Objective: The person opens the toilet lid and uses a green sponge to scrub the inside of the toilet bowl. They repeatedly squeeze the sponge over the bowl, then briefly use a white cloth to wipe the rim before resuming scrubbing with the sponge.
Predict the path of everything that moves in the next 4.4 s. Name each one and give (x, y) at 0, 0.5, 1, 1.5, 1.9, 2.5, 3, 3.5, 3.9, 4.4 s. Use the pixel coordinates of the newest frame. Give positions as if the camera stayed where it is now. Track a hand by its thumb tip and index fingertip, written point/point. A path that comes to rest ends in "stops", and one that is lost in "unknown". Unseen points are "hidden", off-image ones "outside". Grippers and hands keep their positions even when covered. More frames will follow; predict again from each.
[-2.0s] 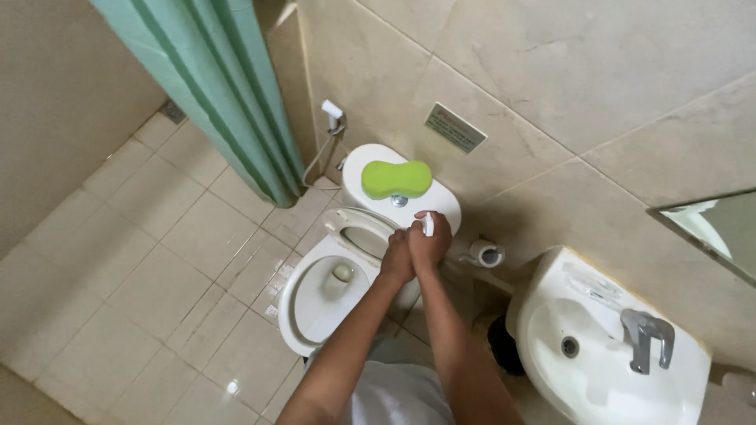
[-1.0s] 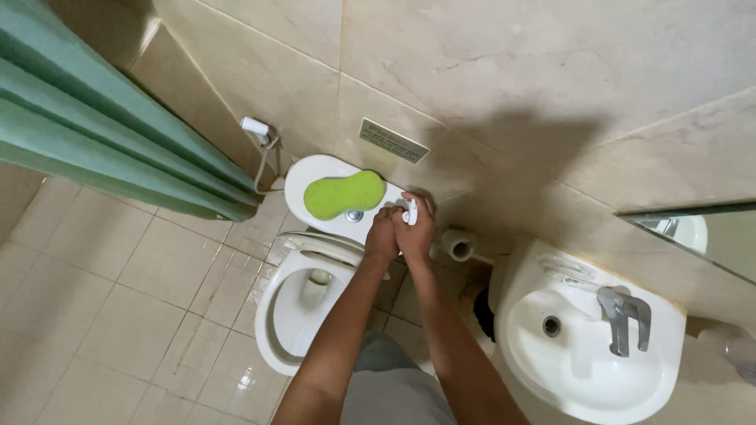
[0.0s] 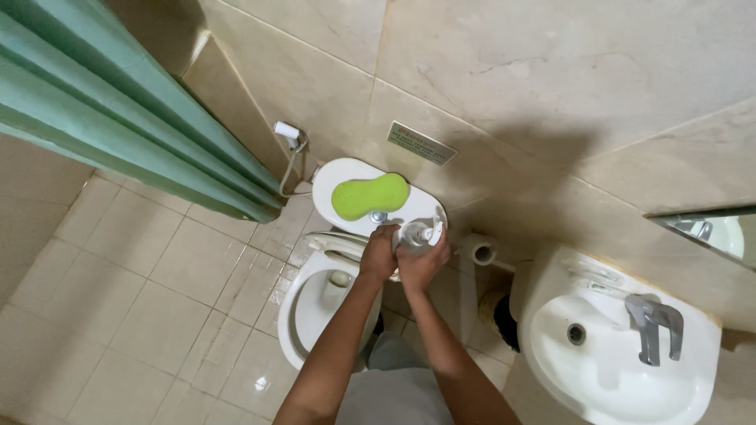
green sponge: (370, 196) (370, 196) (356, 195) (344, 194) (280, 236) (227, 345) (228, 365) (227, 378) (231, 410) outside
small pale cloth: (396, 240) (373, 229) hidden hidden hidden hidden hidden hidden hidden hidden
left hand: (398, 251)/(396, 225) (363, 241)/(360, 218) (350, 210)/(340, 176) (336, 218)/(326, 178) (289, 255)/(260, 224) (238, 354)/(206, 339) (234, 372)/(204, 359) (241, 388)/(205, 378) (246, 416)/(207, 417) outside
right hand: (400, 245)/(445, 226) (366, 237)/(389, 220) (372, 212)/(364, 175) (359, 206)/(351, 178) (295, 245)/(277, 217) (241, 343)/(218, 332) (241, 366)/(215, 353) (246, 373)/(217, 364) (250, 399)/(217, 396) (252, 419)/(220, 418)

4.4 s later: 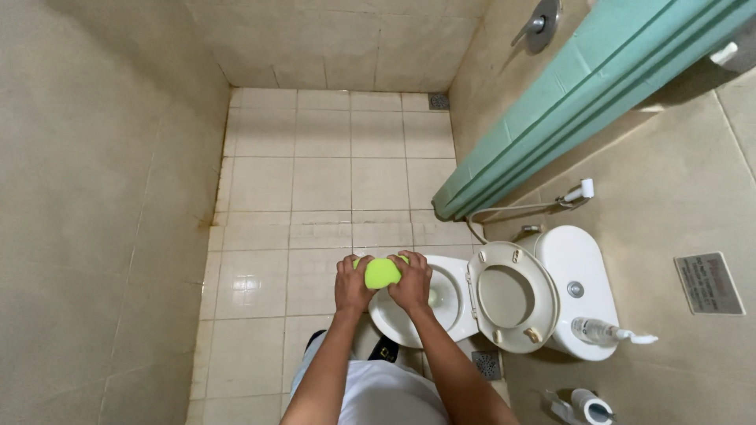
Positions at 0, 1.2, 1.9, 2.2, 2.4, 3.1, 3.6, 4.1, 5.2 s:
green sponge: (382, 273) (370, 296) (377, 296) (380, 295) (385, 296) (378, 305) (376, 313) (381, 319) (389, 331)
left hand: (377, 287)/(371, 257) (360, 313)/(364, 283) (368, 308)/(373, 284) (378, 304)/(378, 280) (382, 303)/(381, 284) (373, 310)/(379, 293) (368, 317)/(379, 299) (380, 312)/(383, 306) (386, 321)/(390, 318)
right hand: (395, 283)/(390, 258) (379, 302)/(380, 286) (386, 302)/(386, 289) (388, 296)/(388, 289) (389, 301)/(392, 292) (382, 317)/(386, 299) (370, 324)/(384, 309) (375, 324)/(388, 317) (383, 336)/(397, 331)

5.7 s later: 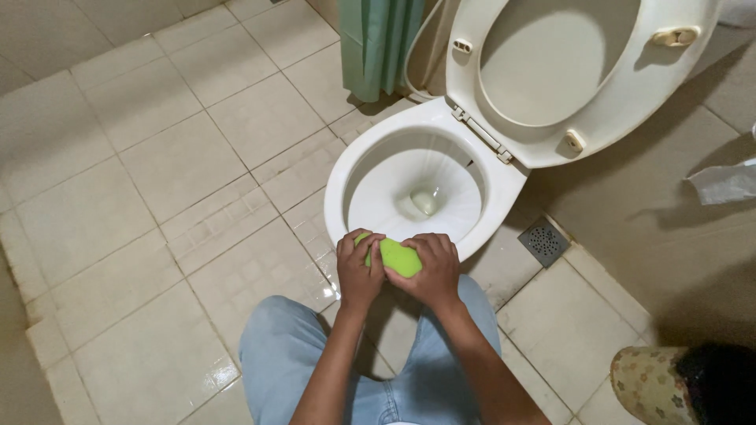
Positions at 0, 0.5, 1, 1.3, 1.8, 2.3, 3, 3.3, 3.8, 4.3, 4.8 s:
green sponge: (395, 255) (404, 256) (420, 257) (425, 258) (435, 259) (437, 257) (447, 256) (450, 254) (459, 252) (468, 240) (472, 246)
small pale cloth: hidden hidden hidden hidden hidden hidden hidden hidden (470, 234) (477, 231) (485, 229)
left hand: (377, 243)/(380, 236) (385, 246)/(388, 237) (400, 250)/(403, 238) (405, 250)/(408, 238) (414, 251)/(417, 240) (417, 251)/(420, 239) (430, 254)/(428, 237) (434, 254)/(432, 236) (451, 257)/(444, 235) (462, 245)/(453, 225) (467, 250)/(459, 228)
right hand: (391, 267)/(406, 244) (400, 267)/(412, 245) (415, 269)/(427, 245) (419, 270)/(433, 245) (430, 268)/(442, 245) (434, 266)/(444, 244) (446, 263)/(455, 242) (458, 256)/(463, 239) (474, 248)/(474, 238) (483, 235)/(484, 227) (483, 239)/(490, 234)

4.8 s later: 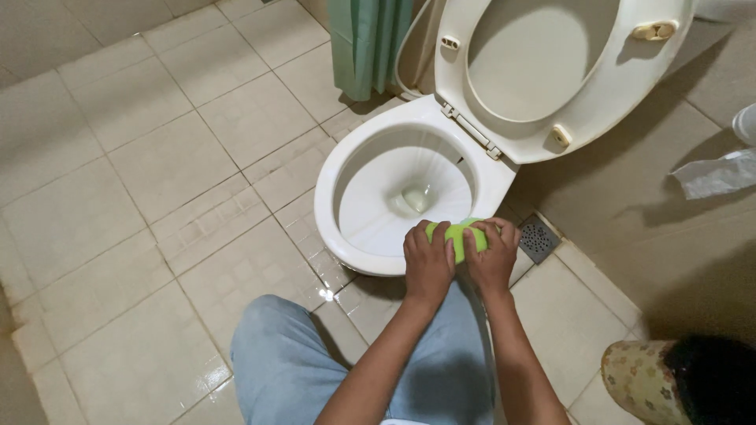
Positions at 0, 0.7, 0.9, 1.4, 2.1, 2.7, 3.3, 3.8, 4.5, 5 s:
green sponge: (457, 238) (461, 228) (462, 227) (472, 224) (473, 210) (476, 206) (475, 211) (459, 225) (449, 233) (447, 238)
left hand: (452, 242)/(444, 221) (459, 239)/(444, 214) (464, 238)/(448, 212) (474, 243)/(456, 212) (480, 229)/(458, 201) (484, 225)/(461, 197) (480, 228)/(460, 199) (462, 242)/(442, 213) (452, 249)/(435, 218) (448, 253)/(432, 223)
right hand: (468, 232)/(475, 228) (467, 216)/(475, 214) (471, 214)/(479, 212) (481, 209)/(486, 208) (484, 193)/(488, 192) (487, 188)/(491, 185) (477, 197)/(485, 191) (461, 207)/(472, 208) (456, 213)/(465, 217) (454, 218)/(463, 223)

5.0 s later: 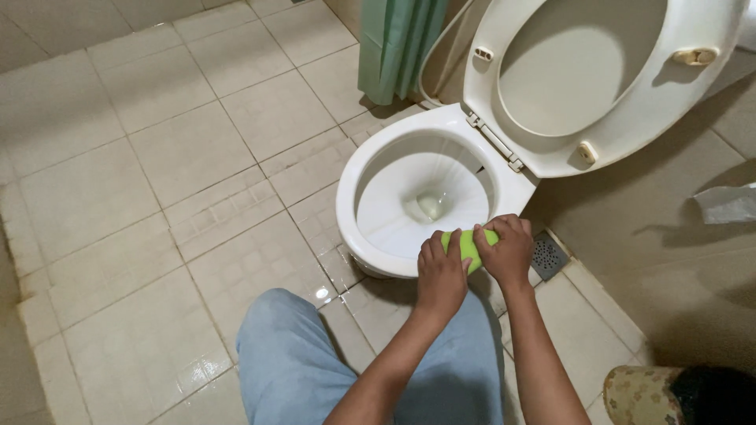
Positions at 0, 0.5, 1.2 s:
left hand: (470, 262)/(456, 230) (463, 266)/(452, 234) (454, 265)/(444, 234)

